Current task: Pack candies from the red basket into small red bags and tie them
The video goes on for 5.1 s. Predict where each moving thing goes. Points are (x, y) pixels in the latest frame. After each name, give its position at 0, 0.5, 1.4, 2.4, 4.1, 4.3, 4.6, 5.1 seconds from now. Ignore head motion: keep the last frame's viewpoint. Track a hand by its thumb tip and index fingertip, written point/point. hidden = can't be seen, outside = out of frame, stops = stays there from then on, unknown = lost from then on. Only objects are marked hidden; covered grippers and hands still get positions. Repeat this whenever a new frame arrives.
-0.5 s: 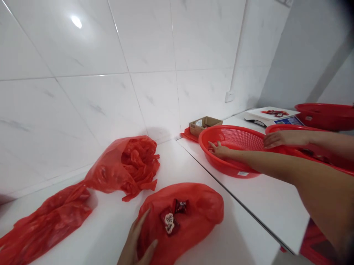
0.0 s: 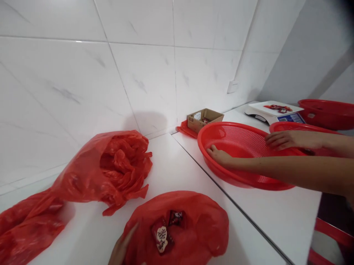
small red plastic bag: (175, 238) (175, 239) (162, 256) (157, 262) hidden hidden hidden hidden
red wrapped candy: hidden (216, 145) (135, 247) (135, 247) hidden hidden hidden hidden

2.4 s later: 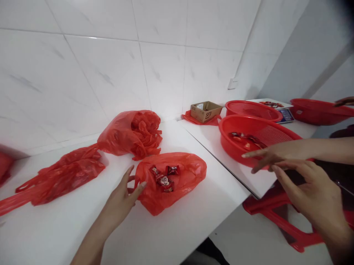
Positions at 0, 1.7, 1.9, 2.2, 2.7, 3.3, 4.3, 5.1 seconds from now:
small red plastic bag: (169, 179) (132, 196) (128, 218) (131, 231) (131, 216) (147, 216) (149, 192) (150, 180)
left hand: (145, 180)/(134, 167) (69, 130)/(94, 117) (143, 172)/(142, 154) (129, 156)/(139, 168) (132, 185)/(139, 188) (130, 174)/(141, 167) (122, 180)/(128, 180) (135, 171)/(135, 172)
right hand: (277, 170)/(278, 167) (157, 120)/(164, 128) (106, 147)/(107, 156) (112, 165)/(111, 158) (126, 185)/(124, 174) (143, 175)/(135, 177) (168, 169)/(168, 171) (159, 167)/(160, 166)

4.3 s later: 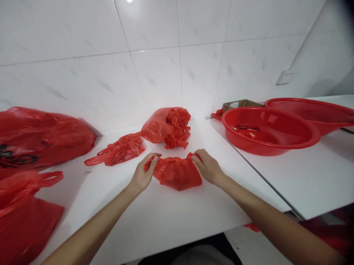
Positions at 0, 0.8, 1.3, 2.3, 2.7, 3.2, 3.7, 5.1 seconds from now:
small red plastic bag: (177, 172) (177, 164) (177, 163) (177, 164) (177, 164) (175, 164) (174, 165) (112, 163)
left hand: (158, 157)/(162, 159) (166, 156)/(166, 157) (163, 155)/(160, 165) (162, 160)/(161, 160) (163, 160)/(161, 161) (163, 161)/(161, 161) (156, 157)/(156, 161) (148, 153)/(151, 148)
right hand: (194, 158)/(194, 160) (186, 156)/(186, 156) (188, 155)/(193, 158) (190, 156)/(191, 157) (191, 158)/(191, 157) (178, 157)/(186, 154) (189, 150)/(194, 157) (184, 131)/(186, 126)

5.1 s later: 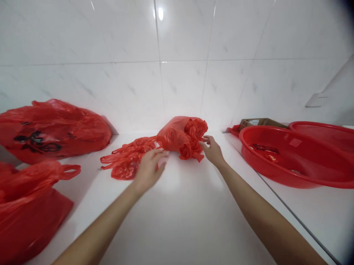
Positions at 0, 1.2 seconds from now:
right hand: (202, 143)/(203, 138) (229, 157)/(231, 155)

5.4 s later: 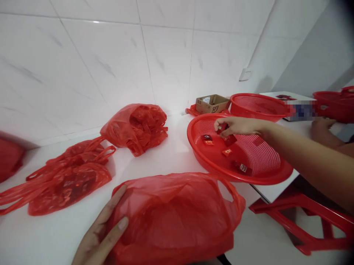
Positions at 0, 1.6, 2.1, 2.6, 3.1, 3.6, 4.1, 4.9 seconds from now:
small red plastic bag: (174, 217) (169, 215) (168, 218) (168, 218) (175, 220) (170, 220) (166, 220) (162, 223)
red candy with white label: (242, 168) hidden hidden (255, 155) (230, 143) (174, 210) stops
dark wrapped candy: (207, 137) (207, 137) (207, 137) (207, 137) (207, 137) (207, 137) (206, 138) (166, 188)
red and orange wrapped candy: (209, 143) (209, 143) (209, 143) (209, 143) (209, 143) (208, 142) (208, 142) (175, 235)
red and gold wrapped candy: (227, 152) (227, 152) (229, 151) (172, 202) (172, 202) hidden hidden hidden
dark red wrapped candies: (222, 131) (166, 208) stops
left hand: (128, 210)/(123, 188) (140, 221)/(122, 192) (141, 220)/(124, 191) (140, 219)/(123, 192) (146, 221)/(127, 192) (140, 226)/(120, 197) (136, 226)/(117, 198) (139, 216)/(121, 190)

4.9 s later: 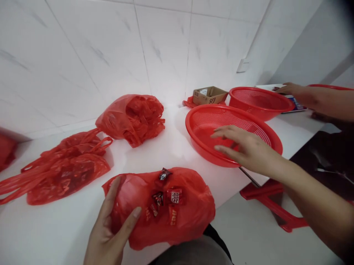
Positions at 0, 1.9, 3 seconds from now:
small red plastic bag: (160, 206) (141, 202) (136, 194)
right hand: (217, 155)/(210, 145) (229, 100)/(229, 83) (148, 127)/(143, 118)

